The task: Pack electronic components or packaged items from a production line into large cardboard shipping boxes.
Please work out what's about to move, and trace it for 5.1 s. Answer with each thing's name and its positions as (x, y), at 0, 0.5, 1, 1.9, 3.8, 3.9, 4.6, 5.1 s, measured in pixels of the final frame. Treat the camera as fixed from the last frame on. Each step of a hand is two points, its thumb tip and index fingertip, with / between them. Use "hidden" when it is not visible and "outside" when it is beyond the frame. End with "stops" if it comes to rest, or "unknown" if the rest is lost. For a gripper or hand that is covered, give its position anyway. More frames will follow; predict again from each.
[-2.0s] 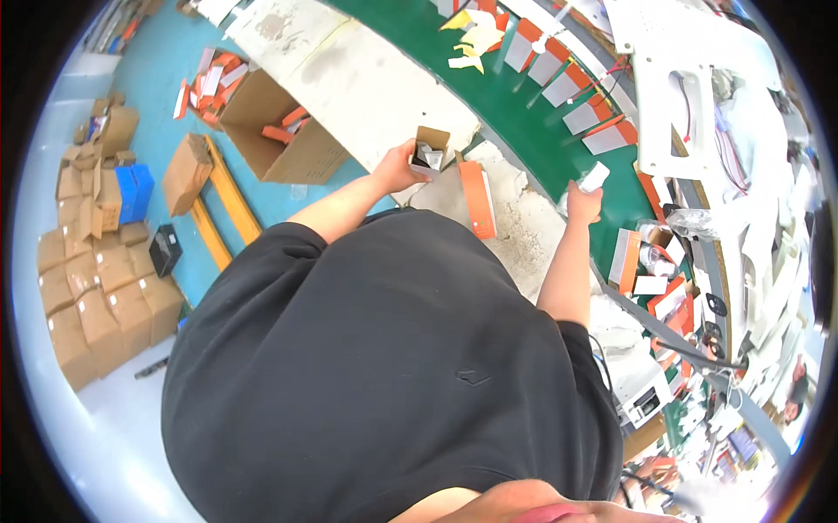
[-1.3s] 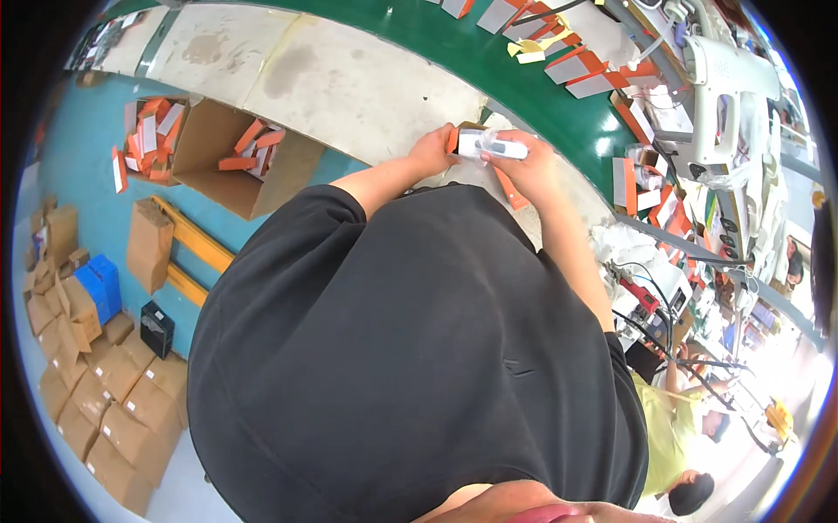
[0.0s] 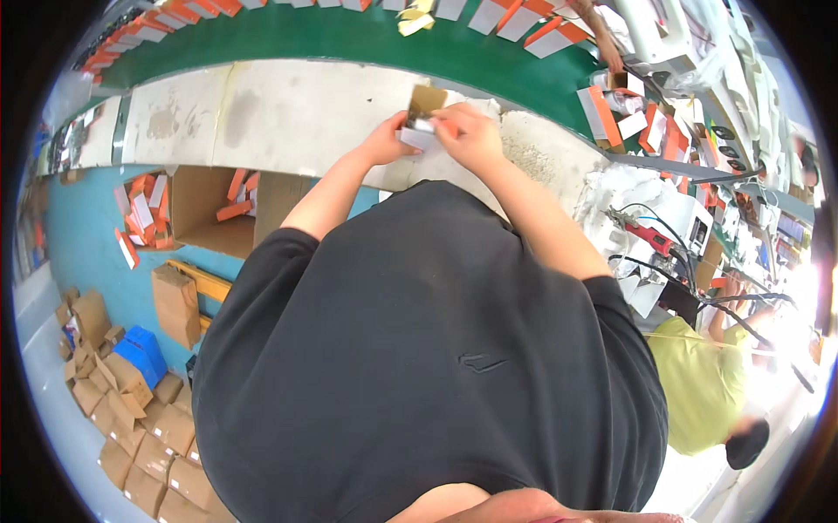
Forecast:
orange and white carton: (422, 120) (569, 123) hidden hidden (566, 47) (566, 47) (566, 47) hidden
orange and white carton: (598, 115) (598, 115) (598, 115) (570, 80) (400, 135) (409, 130) (422, 131) (413, 133)
white device in plastic wrap: hidden hidden hidden (638, 94) (532, 97) (506, 112) (392, 152) (398, 145)
left hand: (417, 149)/(417, 119) (527, 113)/(529, 115) (393, 165)/(394, 165) (486, 125)/(484, 122) (401, 159)/(391, 141) (402, 154)/(394, 130) (400, 160)/(397, 134) (397, 161)/(400, 129)
right hand: (433, 132)/(433, 127) (569, 117)/(557, 83) (563, 48)/(577, 37) (579, 84)/(607, 83) (525, 101)/(532, 89) (510, 119)/(518, 102) (399, 155)/(397, 142) (410, 147)/(418, 146)

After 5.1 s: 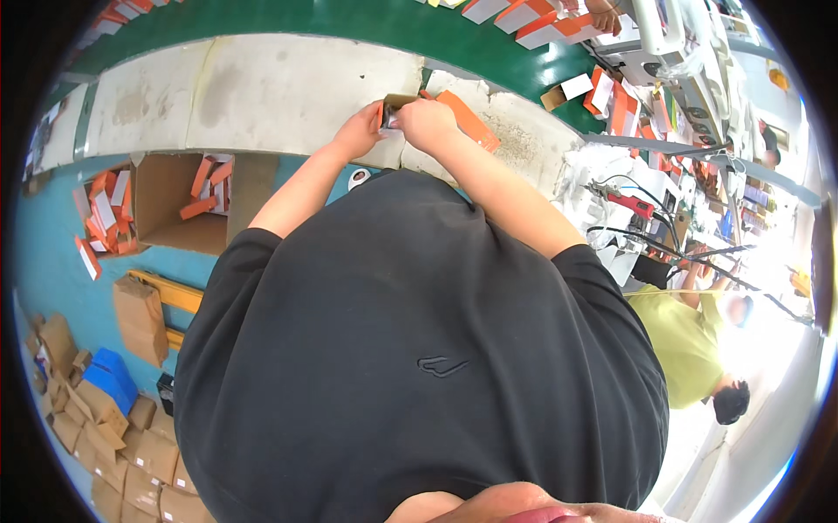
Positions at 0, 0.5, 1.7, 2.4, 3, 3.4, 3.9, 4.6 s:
orange and white carton: (394, 112) (487, 124) (570, 46) stops
orange and white carton: (568, 92) (568, 92) (580, 93) (554, 91) (413, 96) (346, 190) (389, 115) (411, 119)
white device in plastic wrap: hidden hidden hidden (589, 86) (589, 86) (555, 83) (525, 89) (412, 130)
left hand: (387, 137)/(390, 104) (489, 111)/(503, 114) (365, 238)/(354, 239) (461, 134)/(456, 129) (435, 122)/(410, 98) (379, 200)/(353, 178) (397, 139)/(381, 125) (406, 143)/(402, 117)
right hand: (403, 121)/(410, 121) (517, 132)/(513, 91) (571, 59)/(586, 48) (547, 87)/(538, 85) (553, 72)/(559, 64) (556, 88)/(568, 80) (530, 92)/(540, 82) (422, 132)/(413, 115)

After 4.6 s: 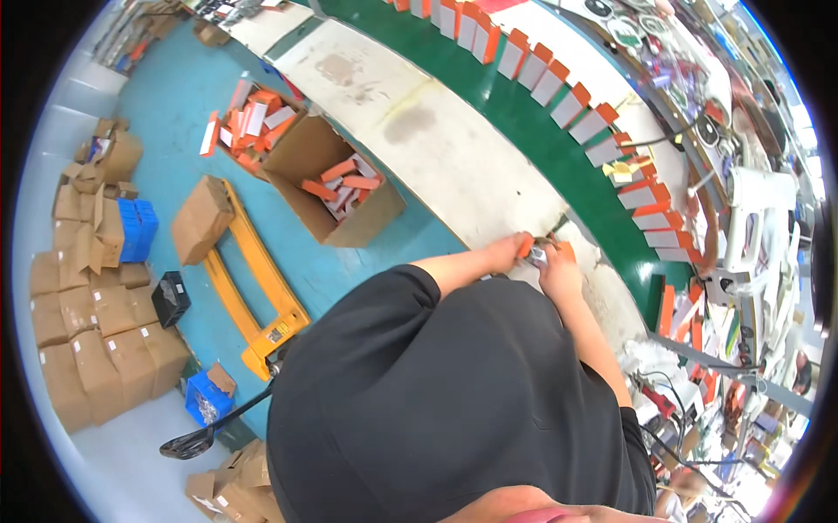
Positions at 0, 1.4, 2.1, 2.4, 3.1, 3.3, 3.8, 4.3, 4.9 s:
orange and white carton: (534, 248) (623, 291) hidden hidden hidden hidden hidden hidden hidden
orange and white carton: (665, 309) (665, 309) (665, 309) (667, 285) (627, 262) (547, 254) (487, 254) (544, 193) (522, 198)
orange and white carton: hidden (736, 311) (736, 311) (736, 311) (736, 311) (736, 311) (707, 303) (689, 296) (560, 258)
left hand: (520, 264)/(530, 243) (606, 275)/(602, 275) (435, 304)/(429, 306) (420, 311)/(412, 314) (591, 279)/(587, 242) (534, 241)/(520, 236) (482, 246)/(471, 243) (547, 224)/(533, 195) (522, 249)/(519, 240)
right hand: (541, 263)/(543, 245) (643, 300)/(649, 271) (678, 252)/(682, 250) (646, 268)/(661, 269) (616, 271)/(612, 264) (663, 275)/(671, 279) (653, 302)/(657, 310) (595, 274)/(599, 276) (652, 286)/(661, 299)

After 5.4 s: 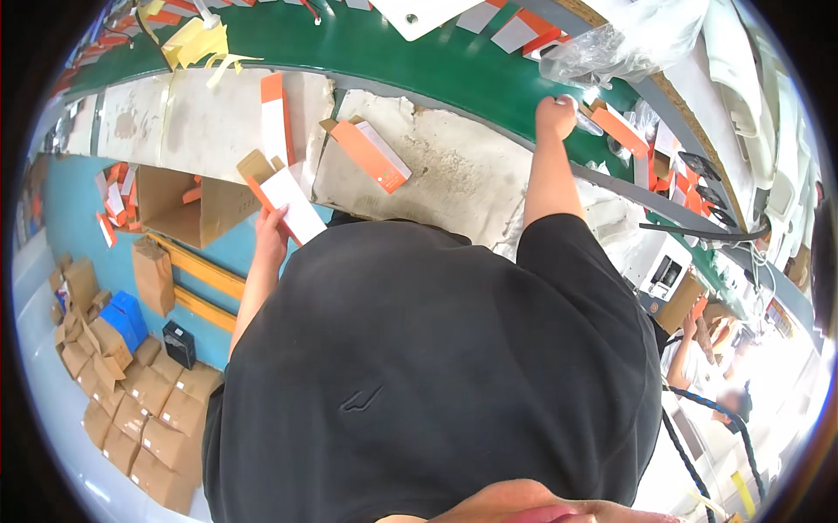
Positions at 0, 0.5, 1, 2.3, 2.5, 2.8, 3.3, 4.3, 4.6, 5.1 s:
orange and white carton: (284, 200) (293, 182) (246, 198) (226, 202) (187, 232) (192, 270) (582, 77) (552, 47) stops
white device in plastic wrap: (579, 115) (538, 101) (327, 174) hidden hidden hidden hidden hidden hidden hidden
orange and white carton: (618, 128) (618, 128) (618, 128) (618, 128) (618, 128) (618, 128) (618, 128) (498, 64) (367, 141) (282, 202)
white device in plastic wrap: hidden hidden (578, 114) (578, 114) (578, 114) (578, 114) (578, 114) (578, 114) (578, 114) (568, 100)
left hand: (282, 208)/(282, 194) (304, 195)/(295, 172) (321, 168)/(313, 138) (320, 174)/(317, 141) (309, 173)/(316, 138) (331, 160)/(370, 158) (315, 171)/(320, 174) (316, 198)/(307, 197) (381, 139)/(361, 118) (293, 208)/(276, 195)
right hand: (550, 101)/(576, 100) (544, 110)/(556, 106) (367, 173)/(371, 148) (314, 170)/(316, 170) (303, 151)/(308, 144) (351, 175)/(360, 133) (602, 66)/(631, 65) (479, 90)/(519, 90) (375, 195)/(389, 150) (558, 82)/(574, 84)

